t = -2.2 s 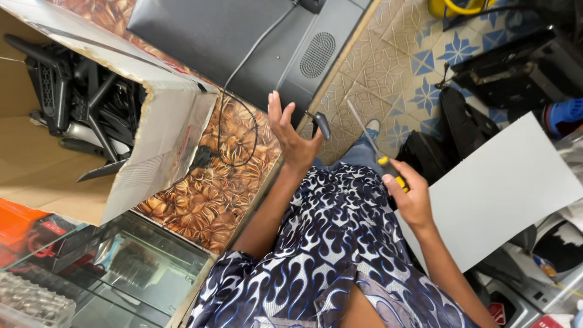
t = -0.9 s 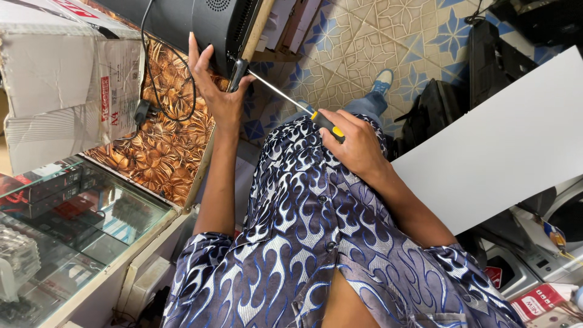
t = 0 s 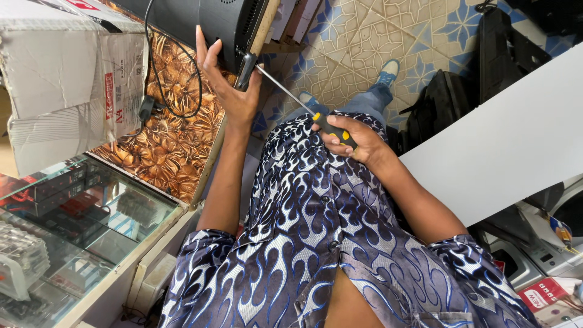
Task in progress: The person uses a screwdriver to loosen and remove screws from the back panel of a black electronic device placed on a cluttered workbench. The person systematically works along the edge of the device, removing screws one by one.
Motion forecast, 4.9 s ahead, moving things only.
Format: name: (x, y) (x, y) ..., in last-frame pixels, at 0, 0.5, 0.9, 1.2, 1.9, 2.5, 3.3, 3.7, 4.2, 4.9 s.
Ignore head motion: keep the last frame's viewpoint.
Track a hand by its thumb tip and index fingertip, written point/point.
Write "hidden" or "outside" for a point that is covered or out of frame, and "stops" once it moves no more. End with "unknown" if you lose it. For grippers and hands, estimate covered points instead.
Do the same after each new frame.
yellow and black screwdriver: (310, 110) (315, 109) (322, 100) (318, 101) (313, 103) (312, 99) (319, 105) (314, 106) (323, 100) (324, 102)
left hand: (258, 66)/(221, 42) (248, 59)/(216, 43) (243, 62)/(212, 43) (240, 66)/(212, 45) (245, 58)/(212, 44) (250, 63)/(215, 42) (245, 63)/(212, 43) (250, 62)/(212, 45) (246, 69)/(208, 45) (184, 34)/(195, 30)
right hand: (329, 119)/(315, 129) (334, 114)/(330, 127) (330, 121)/(342, 109) (331, 101)/(335, 125) (323, 105)/(316, 121) (323, 107)/(330, 122) (329, 110)/(324, 115) (321, 123)/(327, 101) (331, 120)/(344, 106) (333, 110)/(337, 118)

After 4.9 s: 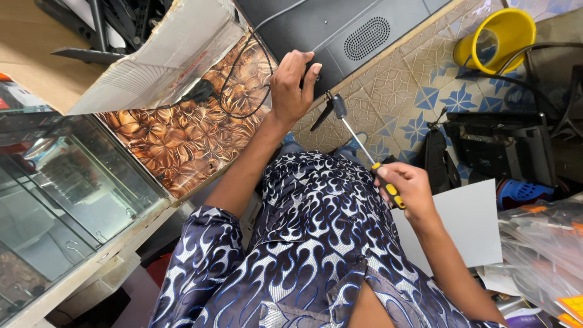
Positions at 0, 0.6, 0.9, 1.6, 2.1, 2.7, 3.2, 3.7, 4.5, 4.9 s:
left hand: (315, 65)/(313, 63) (314, 70)/(314, 54) (339, 117)/(306, 53) (338, 118)/(308, 53) (330, 63)/(340, 29) (348, 45)/(363, 25) (344, 47)/(361, 29) (336, 45)/(353, 30) (337, 49)/(356, 36) (336, 50)/(356, 38)
right hand: (379, 170)/(376, 176) (373, 174)/(376, 158) (374, 171)/(378, 156) (382, 169)/(373, 167) (375, 176)/(385, 172) (387, 160)/(382, 170) (383, 171)/(386, 165) (376, 171)/(387, 165) (371, 177)/(379, 166) (382, 165)/(372, 175)

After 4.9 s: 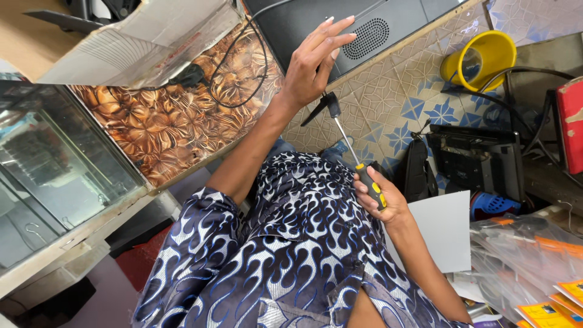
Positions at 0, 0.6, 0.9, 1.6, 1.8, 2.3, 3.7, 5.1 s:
left hand: (334, 47)/(355, 38) (332, 47)/(351, 38) (334, 45)/(352, 38) (330, 43)/(348, 37) (326, 44)/(340, 35) (328, 71)/(303, 55) (325, 103)/(317, 104) (336, 95)/(316, 46)
right hand: (368, 168)/(358, 177) (364, 172)/(360, 186) (358, 177)/(358, 171) (359, 165)/(353, 174) (350, 177)/(354, 169) (357, 173)/(363, 161) (370, 177)/(371, 169) (366, 172)/(369, 161)

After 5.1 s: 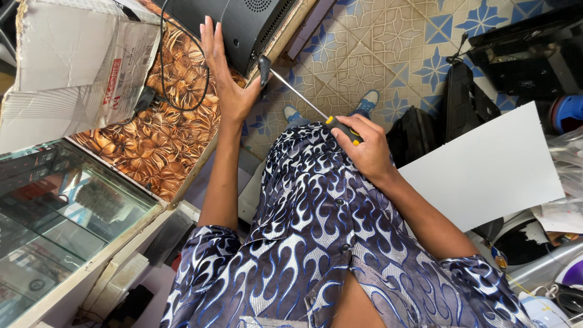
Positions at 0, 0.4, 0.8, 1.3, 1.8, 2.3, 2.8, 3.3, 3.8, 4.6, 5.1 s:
black flat-screen TV: (237, 20) (237, 20) (237, 20) (237, 20) outside outside outside outside stops
left hand: (266, 63)/(218, 24) (273, 72)/(223, 27) (249, 72)/(222, 28) (232, 62)/(217, 28) (265, 36)/(221, 31) (265, 33)/(220, 30) (263, 36)/(220, 35) (278, 88)/(266, 82) (269, 78)/(267, 80) (271, 77)/(269, 76) (271, 76)/(269, 75)
right hand: (334, 131)/(337, 118) (334, 125)/(338, 113) (331, 126)/(336, 114) (337, 115)/(327, 129) (330, 125)/(335, 113) (330, 130)/(338, 120) (339, 113)/(331, 124) (334, 122)/(333, 122) (329, 126)/(327, 124) (329, 129)/(326, 123) (331, 131)/(328, 122)

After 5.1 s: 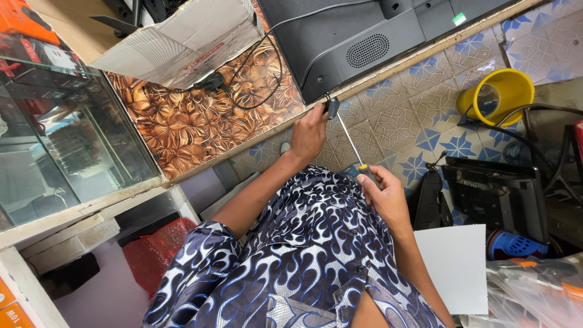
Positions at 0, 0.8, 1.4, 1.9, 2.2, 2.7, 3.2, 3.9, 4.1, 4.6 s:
yellow and black screwdriver: (361, 161) (361, 160) (363, 159) (362, 157) (364, 155) (367, 155) (379, 161) (379, 162) (374, 162) (380, 160)
black plastic TV stand leg: (332, 108) (330, 109) (334, 108) (336, 105) (335, 105) (330, 109) (346, 112) stops
left hand: (328, 114)/(326, 112) (325, 115)/(327, 110) (332, 102)/(312, 83) (341, 98)/(319, 54) (343, 103)/(328, 70) (326, 115)/(327, 106) (334, 100)/(357, 106) (346, 97)/(354, 114) stops
right hand: (361, 177)/(359, 170) (359, 176)/(363, 168) (363, 176)/(370, 169) (364, 173)/(371, 163) (367, 168)/(372, 161) (371, 170)/(376, 160) (382, 180)/(387, 161) (394, 171)/(378, 172) (376, 181)/(382, 166) (394, 166)/(379, 173)

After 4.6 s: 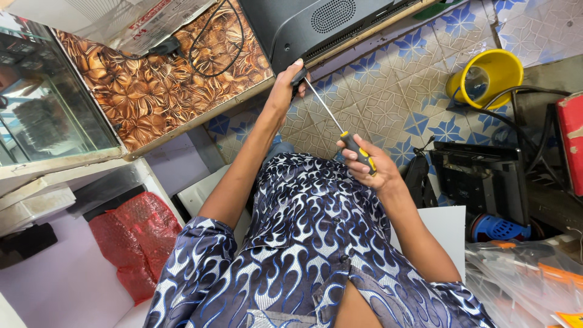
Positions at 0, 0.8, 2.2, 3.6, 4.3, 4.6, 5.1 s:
black plastic TV stand leg: (299, 77) (299, 79) (298, 75) (311, 80) (313, 76) (314, 72) (316, 72)
black flat-screen TV: (319, 20) (319, 20) (319, 20) (335, 2) (333, 6) outside outside
left hand: (302, 61)/(312, 81) (302, 61)/(312, 82) (304, 92)/(269, 48) (313, 92)/(290, 28) (316, 86)/(289, 25) (328, 73)/(295, 21) (327, 71)/(296, 19)
right hand: (356, 136)/(340, 144) (337, 151)/(337, 144) (337, 150)/(332, 147) (350, 142)/(353, 166) (342, 150)/(344, 149) (342, 158)/(344, 146) (352, 145)/(343, 154)

